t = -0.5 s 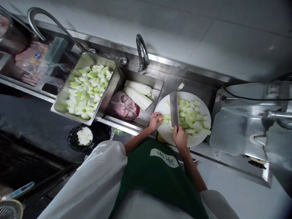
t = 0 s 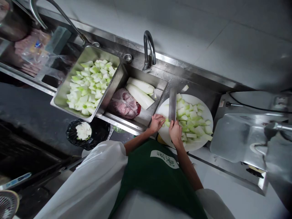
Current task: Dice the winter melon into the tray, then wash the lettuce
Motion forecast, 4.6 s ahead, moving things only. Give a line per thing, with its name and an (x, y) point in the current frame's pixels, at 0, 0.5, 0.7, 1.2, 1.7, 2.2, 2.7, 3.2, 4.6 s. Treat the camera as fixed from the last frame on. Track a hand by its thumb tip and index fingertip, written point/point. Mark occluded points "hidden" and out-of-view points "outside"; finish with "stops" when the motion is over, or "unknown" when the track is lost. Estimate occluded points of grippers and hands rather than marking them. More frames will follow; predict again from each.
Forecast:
steel cleaver with black handle: (172, 108) (172, 105) (176, 106) (182, 107) (181, 121) (179, 118) (108, 102) (143, 95) (184, 146)
left hand: (165, 120)/(166, 120) (166, 118)/(165, 119) (166, 118)/(165, 119) (163, 116)/(163, 118) (160, 124)/(162, 120) (159, 129)/(163, 125) (119, 112)/(114, 97) (86, 98)/(76, 86) (190, 142)/(193, 135)
right hand: (172, 121)/(173, 123) (171, 118)/(172, 121) (172, 119)/(172, 121) (176, 122)/(175, 123) (185, 138)/(188, 135) (186, 134)/(188, 132) (122, 107)/(121, 102) (154, 106)/(156, 101) (181, 148)/(179, 151)

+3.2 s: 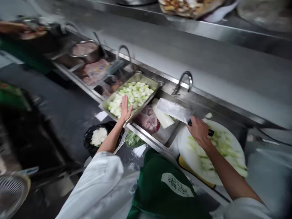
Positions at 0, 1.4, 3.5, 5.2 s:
steel cleaver with black handle: (178, 113) (214, 176) hidden (196, 153)
left hand: (134, 106)/(129, 96) (220, 173)/(223, 165) (126, 94)/(127, 93) (205, 156)/(208, 143)
right hand: (188, 124)/(190, 120) (211, 177)/(207, 181) unknown

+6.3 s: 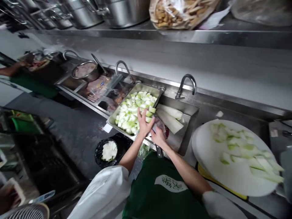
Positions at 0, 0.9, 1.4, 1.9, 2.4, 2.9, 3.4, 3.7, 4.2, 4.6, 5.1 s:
steel cleaver with black handle: (155, 126) (254, 217) (260, 207) (232, 169) (233, 167) (226, 161) (152, 123) (147, 113) (217, 168) outside outside
bunch of diced winter melon: (237, 147) (237, 147) (237, 147) (229, 145) (229, 146) (225, 143) (148, 111) (136, 109) hidden hidden hidden
left hand: (154, 118)/(147, 110) (191, 116)/(192, 114) (232, 134)/(231, 130) (230, 166)/(234, 151) (235, 164)/(237, 153) (231, 158)/(235, 147) (150, 113)/(147, 108) (135, 104)/(135, 103) (157, 98)/(159, 98) (246, 135)/(249, 138) (254, 169)/(252, 169)
right hand: (146, 129)/(147, 130) (242, 216)/outside (255, 210)/(250, 218) (228, 172)/(228, 177) (228, 168)/(226, 172) (218, 162)/(216, 166) (149, 127)/(152, 127) (148, 116)/(148, 117) (212, 177)/(216, 187) outside outside

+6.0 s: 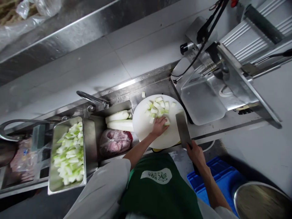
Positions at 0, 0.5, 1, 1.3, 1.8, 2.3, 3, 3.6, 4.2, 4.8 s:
steel cleaver with black handle: (184, 134) (177, 135) (169, 134) (173, 142) (179, 137) (182, 138) (169, 135) (164, 135) (162, 135) (71, 166)
left hand: (168, 126)/(167, 122) (166, 125)/(166, 125) (166, 125)/(166, 126) (163, 124)/(163, 125) (140, 115)/(143, 112) (162, 134)/(163, 122) (165, 133)/(159, 120) (166, 134)/(164, 125) (164, 136)/(163, 127) (76, 161)/(67, 155)
right hand: (187, 144)/(187, 146) (182, 151)/(181, 152) (175, 149)/(173, 144) (181, 161)/(180, 161) (188, 153)/(187, 146) (192, 155)/(191, 148) (169, 144)/(172, 148) (160, 142)/(164, 146) (156, 147)/(161, 149) (72, 177)/(83, 170)

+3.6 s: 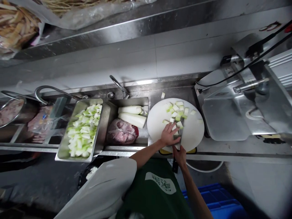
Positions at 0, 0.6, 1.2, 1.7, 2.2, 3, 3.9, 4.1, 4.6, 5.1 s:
steel cleaver with black handle: (177, 139) (177, 137) (88, 139) (91, 136) (151, 143) (206, 137) (194, 117) (188, 113) (181, 115) (193, 126)
small winter melon chunk: (163, 96) (163, 96) (163, 96) (163, 96) (163, 96) (163, 96) (162, 94) (162, 95) (165, 109) hidden
left hand: (180, 138)/(180, 128) (180, 139)/(181, 130) (93, 136)/(87, 128) (81, 130)/(81, 126) (93, 117)/(94, 114) (172, 106)/(171, 101) (165, 95)/(165, 93) (165, 94)/(166, 93) (168, 111)/(168, 107) (173, 128)/(171, 114)
right hand: (173, 144)/(175, 149) (169, 147)/(173, 151) (87, 149)/(96, 147) (90, 145)/(100, 143) (145, 154)/(153, 161) (207, 149)/(207, 150) (200, 128)/(199, 130) (195, 125)/(194, 127) (190, 127)/(189, 129) (193, 135)/(198, 141)

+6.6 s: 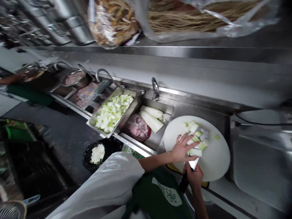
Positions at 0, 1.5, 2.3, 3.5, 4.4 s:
steel cleaver with black handle: (195, 155) (139, 127) (217, 174) (186, 140) (114, 118)
left hand: (199, 159)/(199, 143) (107, 111)/(106, 108) (196, 129)/(197, 123) (190, 143)/(192, 129) (115, 110)/(109, 105)
right hand: (185, 160)/(187, 168) (135, 134)/(140, 141) (212, 182)/(209, 193) (183, 146)/(185, 152) (113, 124)/(120, 125)

